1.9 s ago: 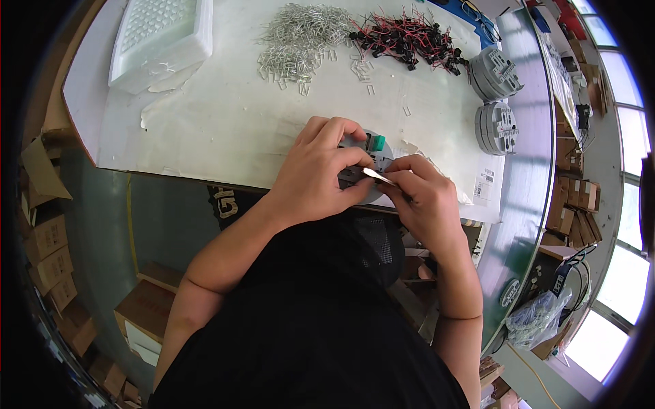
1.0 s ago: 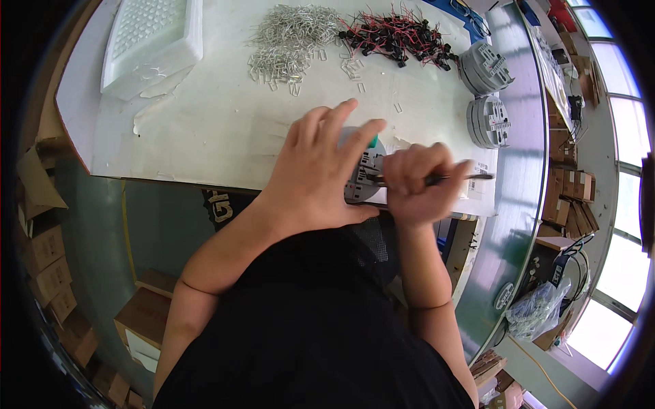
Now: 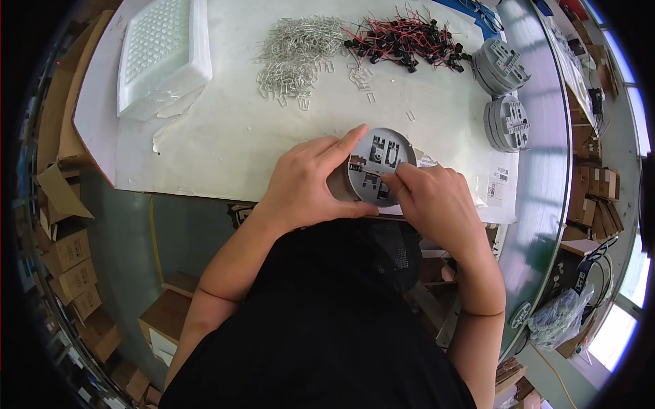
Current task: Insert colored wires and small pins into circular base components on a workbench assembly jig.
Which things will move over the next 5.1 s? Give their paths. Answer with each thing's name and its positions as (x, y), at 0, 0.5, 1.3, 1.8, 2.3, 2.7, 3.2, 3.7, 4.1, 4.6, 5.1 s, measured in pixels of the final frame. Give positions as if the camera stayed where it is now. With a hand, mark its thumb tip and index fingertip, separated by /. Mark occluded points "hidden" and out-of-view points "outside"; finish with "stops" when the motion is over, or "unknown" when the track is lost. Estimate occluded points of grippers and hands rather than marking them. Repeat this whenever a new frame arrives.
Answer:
gray circular base: (381, 167) (381, 167) (382, 166) (381, 168) (383, 168) (401, 168) (553, 204) (561, 243) stops
gray circular base: (514, 124) (514, 124) (514, 124) (514, 124) (514, 124) (514, 124) (514, 124) (523, 119) (362, 169) (363, 163) (363, 164)
thin metal pry tool: (389, 175) (379, 173) (378, 173) (374, 170) (376, 171) (363, 225) (566, 218) (548, 140) (437, 106) (406, 117) (399, 107)
right hand: (390, 179)/(409, 191) (388, 177)/(406, 185) (389, 178)/(405, 184) (392, 181)/(405, 185) (392, 180)/(405, 182) (379, 209)/(401, 178) (562, 202)/(562, 211) (527, 136)/(526, 147) (408, 119)/(418, 123) (392, 131)/(398, 129) (377, 135)/(398, 122)

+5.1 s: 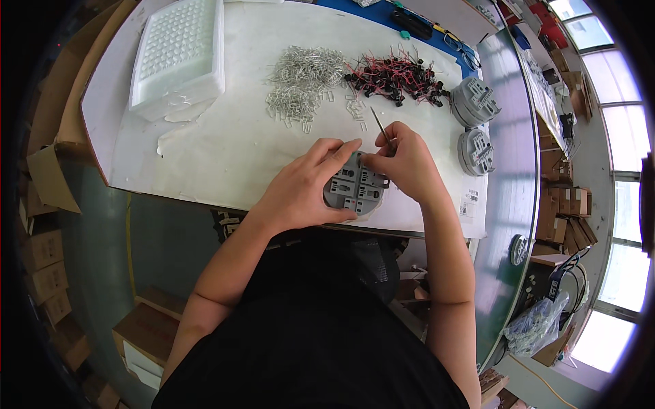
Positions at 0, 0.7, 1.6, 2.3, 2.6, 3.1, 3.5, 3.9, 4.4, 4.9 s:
gray circular base: (355, 183) (356, 184) (358, 187) (360, 183) (360, 183) (361, 185) (362, 184) (386, 184) (361, 181) (365, 180)
thin metal pry tool: (385, 135) (413, 157) (415, 105) (403, 204) (388, 190) (402, 194) (419, 198) (450, 199) (377, 188) (361, 183)
small green plastic block: hidden (342, 152) (370, 166) (373, 161) (373, 161) (373, 161) (373, 161) (378, 159) hidden hidden
right hand: (365, 159)/(383, 149) (393, 149)/(389, 160) (403, 116)/(411, 113) (381, 198)/(386, 184) (380, 201)/(382, 192) (412, 174)/(399, 186) (434, 180)/(395, 186) (492, 172)/(453, 185) (381, 187)/(394, 199) (369, 186)/(385, 195)

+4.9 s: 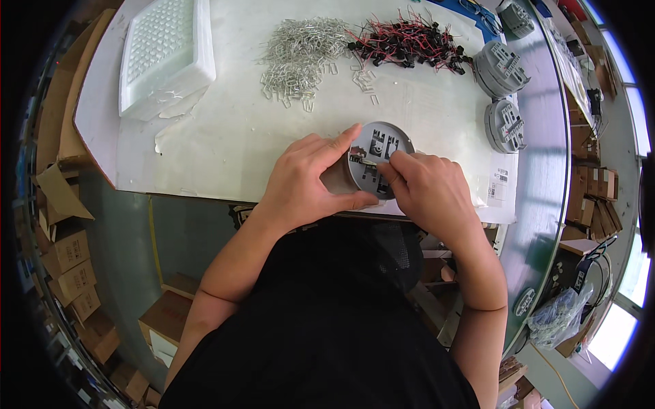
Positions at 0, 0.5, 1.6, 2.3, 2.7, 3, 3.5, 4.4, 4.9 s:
gray circular base: (380, 161) (380, 161) (390, 171) (374, 156) (386, 156) (459, 155) (510, 197) (565, 258) (565, 258)
gray circular base: (508, 126) (508, 126) (508, 126) (508, 126) (508, 126) (508, 126) (508, 126) (361, 163) (368, 161)
thin metal pry tool: (376, 165) (372, 163) (373, 161) (372, 163) (375, 162) (407, 194) (557, 185) (381, 93) (413, 108)
small green plastic block: hidden hidden hidden hidden hidden hidden (311, 144) (344, 119) (345, 120)
left hand: (367, 199)/(362, 121) (368, 200)/(365, 122) (360, 203)/(360, 119) (363, 205)/(365, 120) (343, 184)/(356, 124) (341, 157)/(352, 142) (316, 150)/(319, 137) (361, 201)/(357, 118) (364, 201)/(360, 117)
right hand: (384, 167)/(403, 177) (377, 171)/(391, 176) (379, 165)/(398, 171) (380, 169)/(398, 175) (379, 175)/(396, 173) (422, 178)/(429, 141) (555, 178)/(554, 185) (383, 98)/(378, 91) (394, 127)/(398, 122)

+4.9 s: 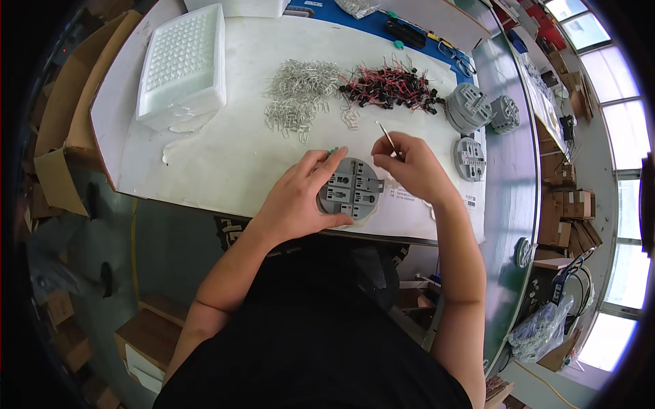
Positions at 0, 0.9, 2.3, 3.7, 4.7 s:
thin metal pry tool: (391, 143) (382, 157) (436, 129) (381, 189) (402, 186)
small green plastic block: (334, 151) (335, 165) (362, 170) (366, 166) hidden
left hand: (347, 223)/(346, 149) (344, 186)/(347, 158) (365, 185)/(375, 158) (359, 198)/(356, 189) (353, 220)/(356, 158)
right hand: (375, 160)/(378, 155) (362, 170)/(368, 171) (432, 132)/(439, 127) (379, 194)/(385, 194) (417, 178)/(410, 195)

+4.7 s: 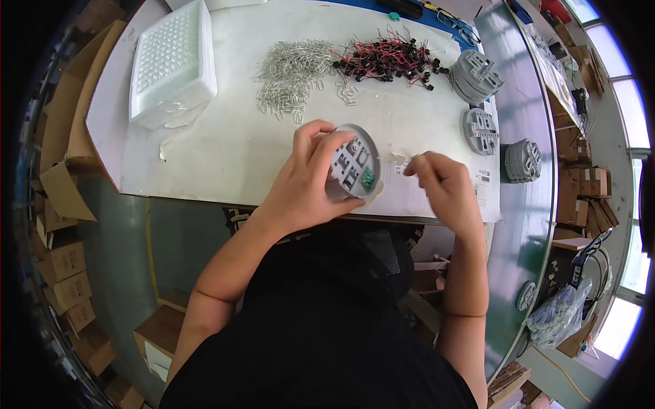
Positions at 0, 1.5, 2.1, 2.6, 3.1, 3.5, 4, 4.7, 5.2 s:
gray circular base: (354, 162) (369, 168) (369, 166) (353, 155) (571, 227) (552, 263) stops
gray circular base: hidden hidden hidden hidden (535, 227) (531, 228) (507, 120) (486, 117) (441, 107)
stack of gray circular bases: (522, 162) (522, 162) (522, 162) (522, 162) (522, 162) (559, 244) (506, 137) (487, 126) (487, 126)
thin metal pry tool: (407, 162) (362, 166) (366, 171) (355, 213) (557, 216) (499, 266) (501, 152) (523, 123) (453, 93)
small green plastic block: hidden hidden hidden hidden (477, 191) (483, 153) (486, 107) (473, 138) hidden
left hand: (357, 201)/(353, 134) (361, 207)/(350, 134) (358, 206)/(354, 130) (333, 153)/(341, 136) (487, 186)/(486, 187) (525, 204)/(521, 210) (495, 88)/(493, 96) (478, 131)/(476, 134) (304, 155)/(308, 138)
right hand: (423, 152)/(418, 171) (368, 171)/(383, 174) (377, 179)/(382, 176) (372, 190)/(382, 165) (556, 208)/(551, 211) (521, 232)/(513, 229) (506, 112)/(494, 122) (508, 108)/(503, 118) (471, 120)/(473, 130)

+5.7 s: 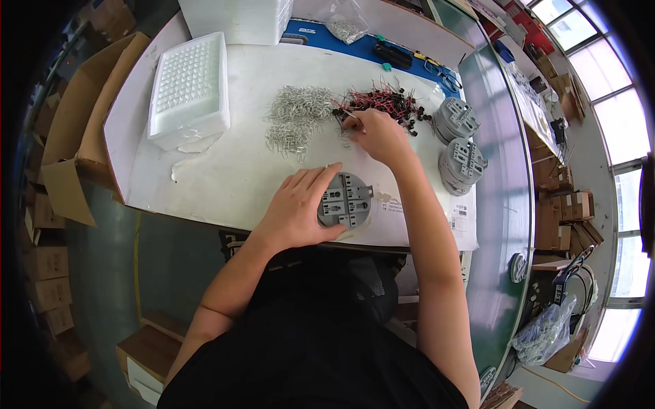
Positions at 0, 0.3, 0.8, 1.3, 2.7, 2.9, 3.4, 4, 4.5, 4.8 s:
gray circular base: (343, 200) (343, 206) (350, 207) (349, 208) (348, 210) stops
thin metal pry tool: (352, 118) (370, 145) (398, 183) (374, 171) (371, 176) (372, 175) (415, 139) (407, 205) (412, 217) (409, 235)
small green plastic block: hidden hidden (341, 182) (344, 184) (345, 182) (354, 186) hidden hidden hidden (359, 187)
black component with red wires: hidden hidden hidden hidden hidden hidden hidden (377, 199) (384, 203) (358, 206)
left hand: (341, 226)/(338, 164) (335, 233)/(341, 171) (340, 232)/(348, 172) (342, 234)/(349, 174) (341, 191)/(348, 173) (349, 194)/(356, 176) (351, 197)/(357, 180) (369, 207)/(380, 172) (373, 209)/(376, 198) (348, 215)/(349, 206)
right hand: (353, 136)/(354, 129) (370, 158)/(372, 153) (367, 188)/(371, 190) (356, 183)/(372, 190) (365, 184)/(364, 190) (369, 179)/(366, 188) (406, 138)/(411, 134) (384, 190)/(381, 189) (385, 206)/(381, 197) (388, 228)/(391, 217)

